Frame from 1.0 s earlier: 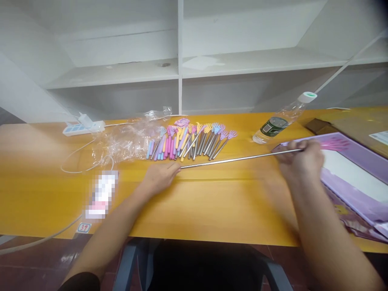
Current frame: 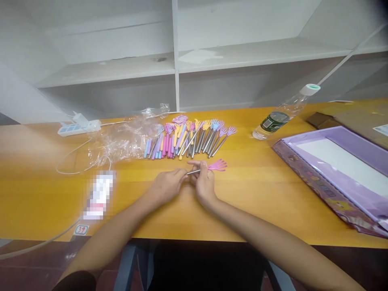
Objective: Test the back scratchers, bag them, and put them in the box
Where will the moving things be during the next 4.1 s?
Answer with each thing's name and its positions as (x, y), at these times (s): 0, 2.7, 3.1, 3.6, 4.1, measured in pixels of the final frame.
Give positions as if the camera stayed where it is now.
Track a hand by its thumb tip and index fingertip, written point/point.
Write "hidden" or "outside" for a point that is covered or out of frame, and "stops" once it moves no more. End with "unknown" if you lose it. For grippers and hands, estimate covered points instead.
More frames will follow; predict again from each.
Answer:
pink telescopic back scratcher: (193, 172) (266, 153) (209, 159) (194, 169) (194, 169)
left hand: (184, 177)/(182, 179) (181, 173)/(179, 173) (179, 171)/(178, 171) (183, 174)/(182, 175) (186, 176)/(184, 176)
right hand: (202, 159)/(187, 163) (360, 124)/(357, 135) (249, 131)/(239, 151) (214, 154)/(204, 161) (207, 158)/(197, 167)

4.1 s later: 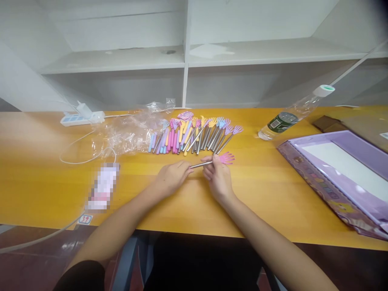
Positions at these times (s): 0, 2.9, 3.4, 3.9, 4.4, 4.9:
pink telescopic back scratcher: (200, 165) (297, 160) (288, 154) (220, 157) (200, 166) (201, 164)

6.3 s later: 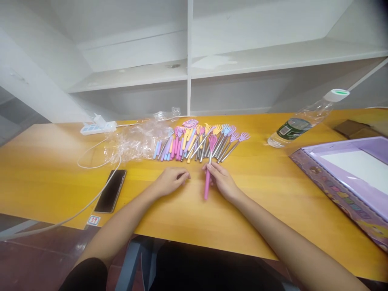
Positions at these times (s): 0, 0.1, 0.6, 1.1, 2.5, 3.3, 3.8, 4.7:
pink telescopic back scratcher: (209, 167) (208, 170) (200, 187) (199, 188) (213, 174) (200, 177) (212, 169) (210, 167)
clear plastic sleeve bag: hidden hidden hidden (141, 142) (187, 161) (174, 153) (195, 162) (195, 164)
left hand: (188, 174)/(188, 182) (183, 170)/(185, 176) (159, 154)/(162, 151) (148, 147)/(144, 138) (186, 168)/(185, 170) (177, 158)/(173, 156) (194, 175)/(186, 167) (197, 177)/(194, 175)
right hand: (206, 164)/(204, 171) (203, 166)/(202, 173) (197, 186)/(200, 188) (198, 189)/(197, 185) (210, 164)/(206, 166) (199, 180)/(192, 168) (199, 168)/(203, 158) (203, 167)/(201, 160)

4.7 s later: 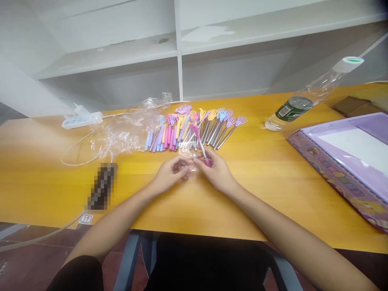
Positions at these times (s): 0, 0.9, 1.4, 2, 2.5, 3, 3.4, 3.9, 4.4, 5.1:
pink telescopic back scratcher: (205, 156) (192, 169) (193, 169) (194, 167) (193, 167) (190, 172) (190, 171) (192, 169) (192, 167) (179, 169)
clear plastic sleeve bag: (189, 154) (163, 137) (165, 137) (165, 136) (162, 136) (164, 137) (165, 137) (168, 137) (167, 135) (159, 131)
left hand: (191, 168)/(188, 165) (169, 151)/(161, 136) (172, 152)/(165, 137) (171, 151)/(166, 142) (166, 146)/(163, 143) (167, 148)/(165, 147) (169, 149)/(167, 149) (167, 148)/(168, 145) (175, 156)/(170, 142) (167, 148)/(161, 145)
right hand: (197, 157)/(195, 149) (194, 174)/(185, 168) (195, 173)/(186, 164) (196, 171)/(187, 162) (196, 172)/(186, 165) (192, 176)/(183, 168) (191, 175)/(182, 165) (193, 173)/(185, 164) (193, 172)/(187, 164) (182, 184)/(184, 193)

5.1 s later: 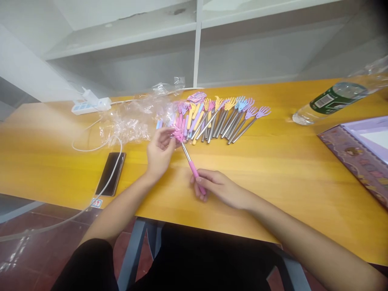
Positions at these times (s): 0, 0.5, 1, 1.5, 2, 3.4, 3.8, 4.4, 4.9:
pink telescopic back scratcher: (190, 161) (191, 153) (186, 149) (184, 153) (188, 146) (192, 143) stops
clear plastic sleeve bag: (170, 118) (173, 117) (165, 123) (162, 131) (179, 126) (190, 138) (194, 139) stops
left hand: (178, 138)/(171, 134) (188, 145)/(170, 141) (192, 150)/(181, 140) (198, 159)/(188, 151) (193, 161)/(193, 149) (204, 179)/(204, 168) (206, 183)/(205, 173) (206, 173)/(202, 168) (202, 156)/(198, 157)
right hand: (193, 177)/(193, 186) (194, 173)/(196, 172) (199, 173)/(208, 172) (198, 177)/(200, 168) (201, 177)/(199, 172) (200, 170)/(205, 158) (202, 167)/(205, 156) (211, 176)/(201, 172) (210, 173)/(209, 174)

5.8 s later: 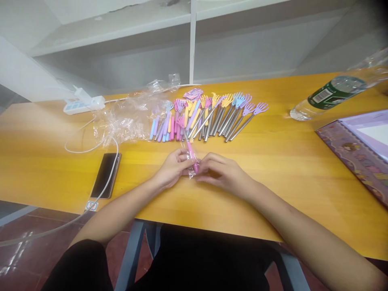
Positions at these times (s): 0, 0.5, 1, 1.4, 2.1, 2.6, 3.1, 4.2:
pink telescopic back scratcher: (189, 145) (190, 145) (190, 145) (190, 145) (192, 146) (195, 147) (203, 161) (177, 187)
clear plastic sleeve bag: (187, 143) (189, 143) (189, 143) (189, 144) (192, 144) (194, 144) (200, 159) (180, 181)
left hand: (200, 159)/(193, 155) (201, 161)/(196, 157) (202, 162)/(198, 158) (200, 158)/(196, 157) (207, 176)/(204, 157) (210, 178)/(204, 162) (193, 153)/(189, 148) (199, 163)/(198, 170)
right hand: (199, 178)/(198, 175) (200, 174)/(201, 175) (201, 173)/(201, 174) (198, 167)/(204, 169) (202, 175)/(203, 167) (201, 176)/(204, 170) (223, 188)/(223, 183) (206, 156)/(203, 151)

